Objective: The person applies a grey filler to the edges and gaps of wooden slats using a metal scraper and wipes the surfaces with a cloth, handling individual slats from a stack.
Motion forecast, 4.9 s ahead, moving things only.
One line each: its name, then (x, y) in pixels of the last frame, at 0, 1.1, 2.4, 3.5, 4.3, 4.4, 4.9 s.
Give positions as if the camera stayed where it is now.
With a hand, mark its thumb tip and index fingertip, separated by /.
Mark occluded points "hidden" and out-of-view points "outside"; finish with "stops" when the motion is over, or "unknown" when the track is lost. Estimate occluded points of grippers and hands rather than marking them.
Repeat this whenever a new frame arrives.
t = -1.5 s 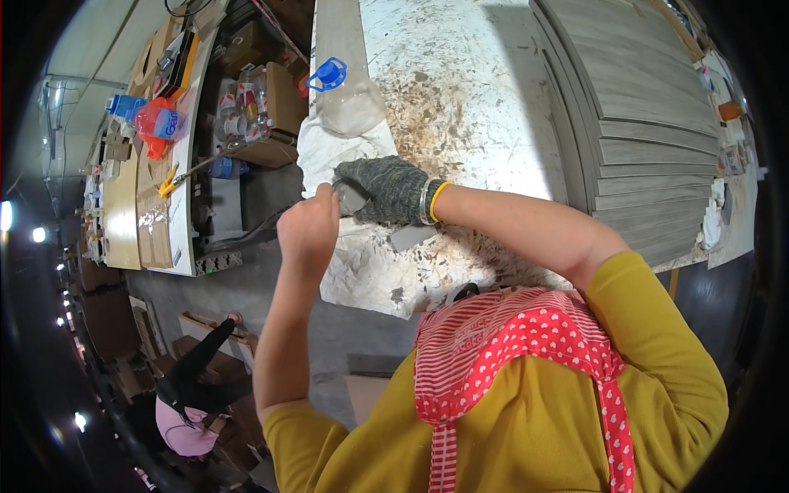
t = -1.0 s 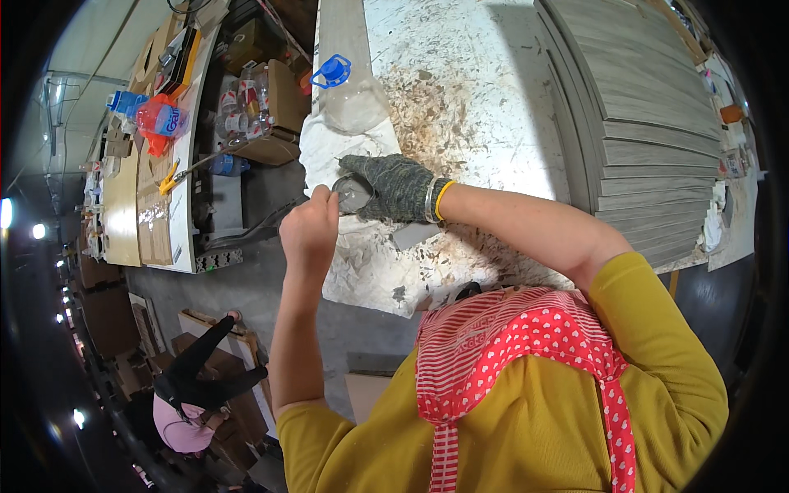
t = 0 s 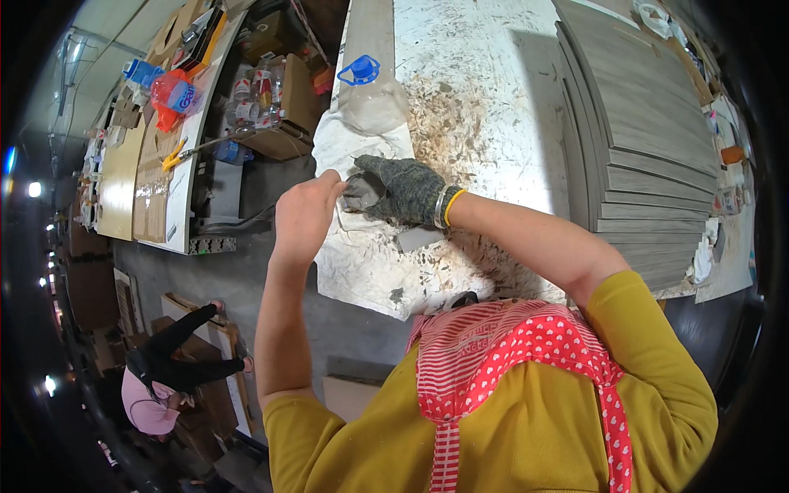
thin metal spatula: (351, 191) (351, 198) (336, 202) (368, 210) (343, 213) (349, 209) (370, 205)
grey rectangular filler scraper: (419, 238) (424, 201) (405, 202) (396, 213) (370, 189) (377, 181) (396, 205)
left hand: (346, 188)/(335, 191) (337, 193)/(336, 200) (315, 213)/(326, 219) (346, 228)/(356, 234) (326, 221)/(335, 229) (330, 221)/(339, 228) (353, 223)/(364, 226)
right hand: (366, 210)/(362, 164) (437, 196)/(422, 198) (415, 190)/(402, 196) (408, 199)/(382, 207) (395, 182)/(375, 164) (399, 180)/(384, 160) (407, 191)/(386, 204)

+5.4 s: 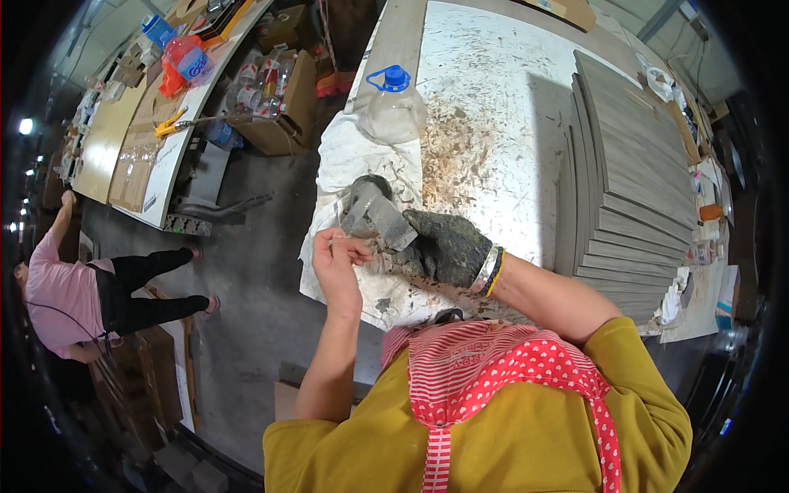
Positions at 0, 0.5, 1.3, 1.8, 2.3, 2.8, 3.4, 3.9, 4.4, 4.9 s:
grey rectangular filler scraper: (392, 224) (421, 226) (640, 340) (636, 328) (549, 338) (644, 335) (571, 326) (647, 335) (624, 316) (568, 329)
left hand: (338, 231)/(346, 235) (342, 218)/(342, 223) (601, 130)/(603, 114) (584, 124)/(585, 114) (607, 129)/(605, 120) (599, 115)/(601, 107) (602, 114)/(605, 106) (595, 114)/(598, 109) (590, 114)/(592, 106) (601, 118)/(605, 110)
right hand: (411, 208)/(382, 218) (441, 215)/(410, 221) (636, 346)/(643, 342) (630, 336)/(643, 328) (552, 350)/(568, 332) (641, 338)/(650, 335) (563, 340)/(579, 325) (642, 339)/(652, 334) (614, 328)/(631, 317) (562, 342)/(575, 322)

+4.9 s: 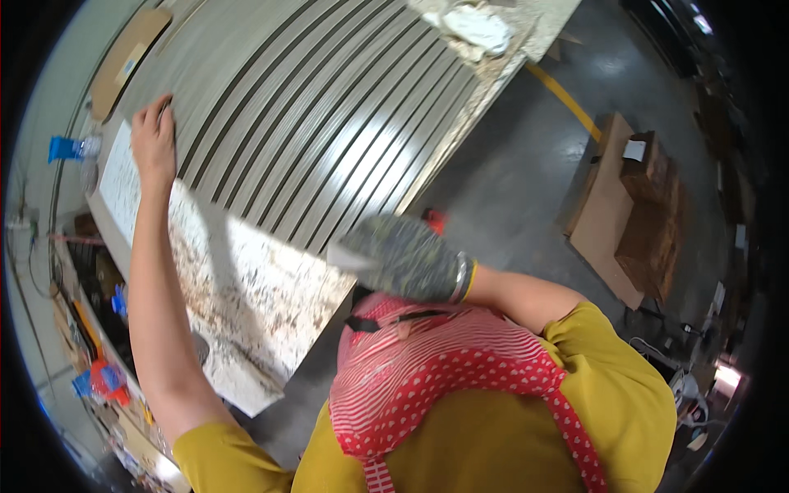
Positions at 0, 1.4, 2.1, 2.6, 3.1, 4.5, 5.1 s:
grey rectangular filler scraper: (348, 258) (467, 60) (311, 261) (461, 44) (320, 200) (308, 192) (371, 71)
right hand: (363, 271)/(343, 246) (470, 71)/(479, 50) (330, 279)/(301, 253) (461, 54)/(469, 33) (332, 212)/(338, 203) (323, 216)/(312, 183) (379, 90)/(368, 67)

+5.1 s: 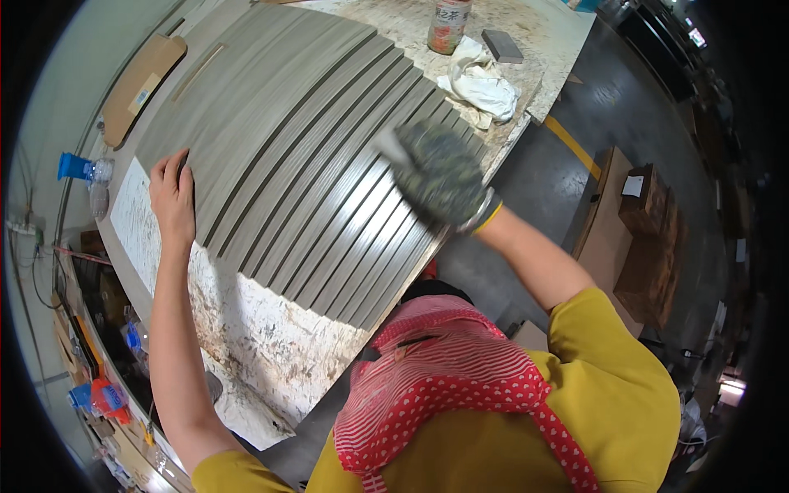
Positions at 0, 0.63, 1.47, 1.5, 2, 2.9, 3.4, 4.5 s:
grey rectangular filler scraper: (392, 147) (431, 107) (270, 326) (275, 319) (425, 62) (409, 72) (311, 163) (291, 153)
right hand: (399, 167)/(390, 143) (425, 125)/(435, 93) (295, 327)/(274, 298) (299, 334)/(275, 303) (427, 75)/(434, 51) (412, 82)/(423, 55) (324, 179)/(324, 148) (306, 171)/(307, 133)

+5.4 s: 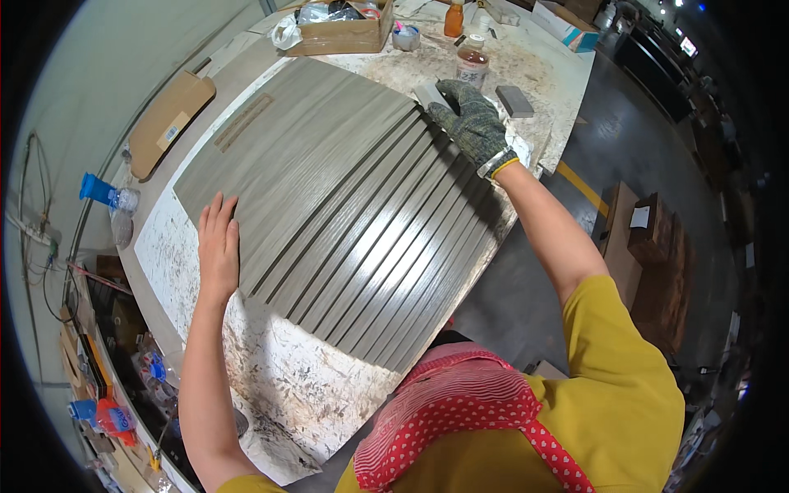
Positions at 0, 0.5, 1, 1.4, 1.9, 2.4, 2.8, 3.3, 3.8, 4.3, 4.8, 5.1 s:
grey rectangular filler scraper: (430, 97) (280, 251) (292, 392) (267, 434) (276, 440) stops
crumpled white wiping cloth: (519, 148) (519, 148) (519, 148) (519, 148) (519, 148) (519, 148) (495, 132) (278, 222) (385, 122) (296, 244) (409, 152) (475, 131)
left hand: (232, 224)/(232, 200) (236, 217)/(234, 195) (221, 238)/(225, 213) unknown
right hand: (434, 108)/(441, 88) (297, 267)/(291, 237) (321, 402)/(298, 393) (273, 433)/(278, 423) (292, 435)/(276, 416) (504, 136)/(511, 104) (504, 139)/(512, 128) (323, 245)/(294, 210) (401, 125)/(399, 107) (338, 287)/(308, 265) (420, 188)/(413, 158) (476, 125)/(471, 108)

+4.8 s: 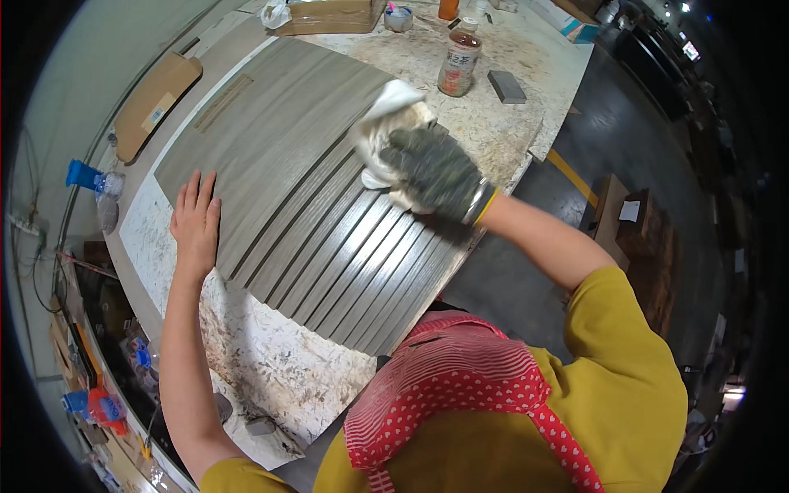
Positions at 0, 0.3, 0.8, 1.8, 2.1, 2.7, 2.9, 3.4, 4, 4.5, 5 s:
crumpled white wiping cloth: (394, 133) (465, 113) (270, 333) (419, 156) (483, 130) (306, 327) (405, 200) (342, 204) (389, 189) (366, 256) (416, 213)
right hand: (405, 170)/(398, 139) (466, 107)/(462, 89) (297, 362)/(289, 353) (432, 193)/(423, 173) (489, 123)/(483, 101) (354, 349)/(332, 325) (403, 211)/(416, 163) (353, 240)/(345, 218) (404, 221)/(397, 200) (371, 282)/(362, 259) (415, 255)/(417, 229)

